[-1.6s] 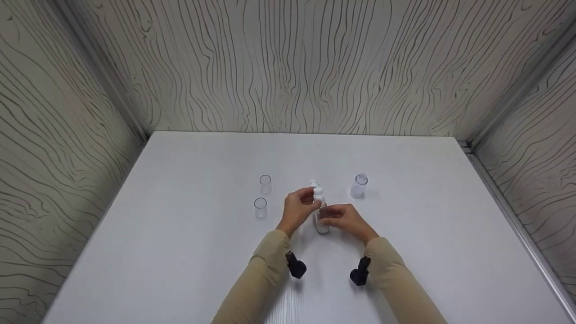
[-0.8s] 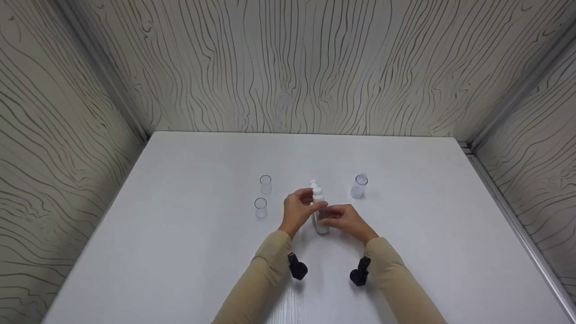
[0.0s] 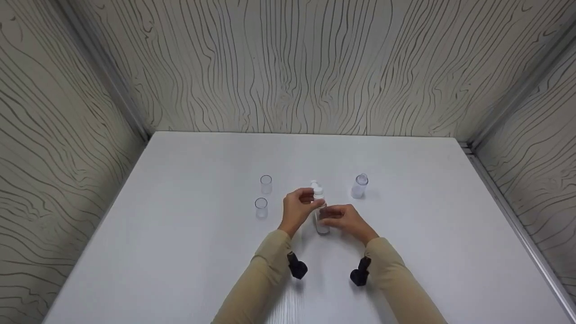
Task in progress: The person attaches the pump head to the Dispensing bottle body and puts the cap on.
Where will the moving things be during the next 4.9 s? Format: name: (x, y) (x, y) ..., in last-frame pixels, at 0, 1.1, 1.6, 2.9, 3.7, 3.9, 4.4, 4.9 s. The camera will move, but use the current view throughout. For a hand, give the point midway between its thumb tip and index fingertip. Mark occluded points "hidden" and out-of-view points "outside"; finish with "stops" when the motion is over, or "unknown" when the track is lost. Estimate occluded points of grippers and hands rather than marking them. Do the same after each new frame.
left hand: (326, 203) (326, 202) (328, 202) (328, 202) (326, 203) (325, 203) (316, 203) (302, 198)

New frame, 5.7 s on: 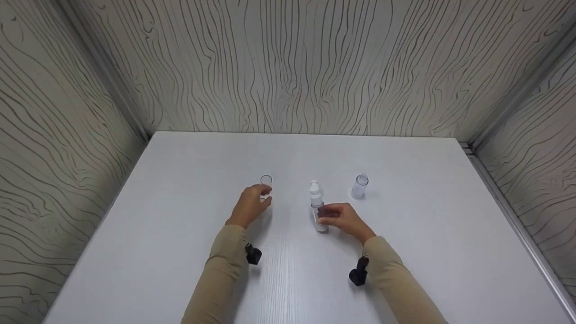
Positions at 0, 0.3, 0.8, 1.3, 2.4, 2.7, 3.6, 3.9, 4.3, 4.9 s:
clear plastic cap: (261, 208) (261, 208) (261, 207) (261, 207) (271, 201) (276, 197) (290, 188) (293, 189) (298, 188) (305, 194)
left hand: (279, 202) (274, 206) (271, 211) (271, 212) (282, 206) (286, 201) (296, 191) (299, 190) (304, 190) (309, 195)

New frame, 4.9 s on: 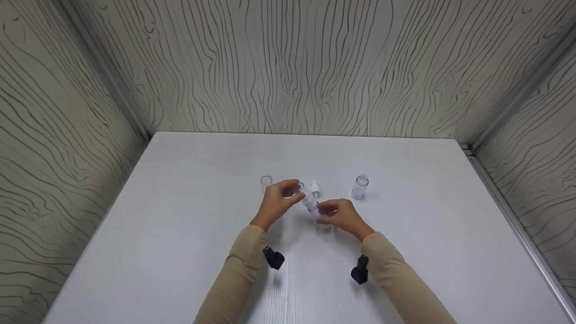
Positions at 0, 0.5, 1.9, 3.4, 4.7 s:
clear dispensing bottle body: (320, 216) (319, 219) (320, 220) (327, 215) (339, 202)
white pump head: (309, 201) (310, 201) (312, 201) (321, 195) (344, 187)
clear plastic cap: (305, 194) (308, 197) (310, 198) (320, 192) (344, 186)
left hand: (310, 196) (314, 200) (318, 203) (313, 204) (312, 221)
right hand: (323, 221) (322, 225) (323, 226) (331, 217) (346, 207)

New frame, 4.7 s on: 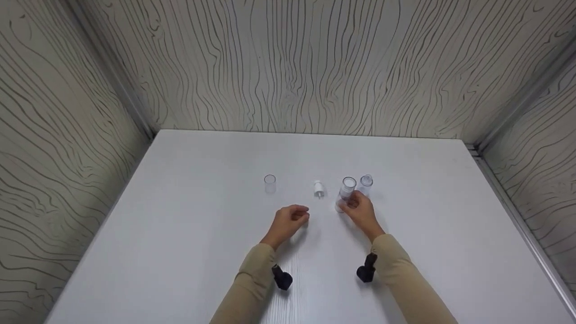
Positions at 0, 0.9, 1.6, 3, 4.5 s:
left hand: (315, 221) (318, 215) (320, 205) (327, 195) (321, 199)
right hand: (350, 207) (353, 209) (367, 208) (370, 196) (370, 200)

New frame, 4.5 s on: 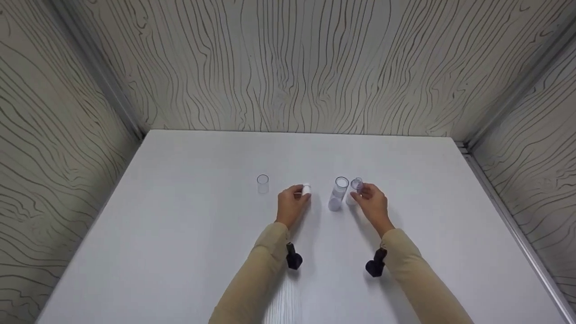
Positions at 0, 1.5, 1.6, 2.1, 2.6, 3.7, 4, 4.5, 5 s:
clear dispensing bottle body: (355, 191) (338, 212) (336, 213) (322, 215) (312, 214) (307, 214) stops
white pump head: (306, 190) (294, 196) (293, 196) (290, 193) (287, 191) (289, 186) (292, 187) (294, 188) (298, 193)
left hand: (314, 198) (303, 205) (301, 204) (297, 202) (296, 199) (299, 194) (301, 195) (304, 197) (307, 201)
right hand: (363, 198) (345, 219) (341, 220) (328, 221) (318, 220) (312, 219) stops

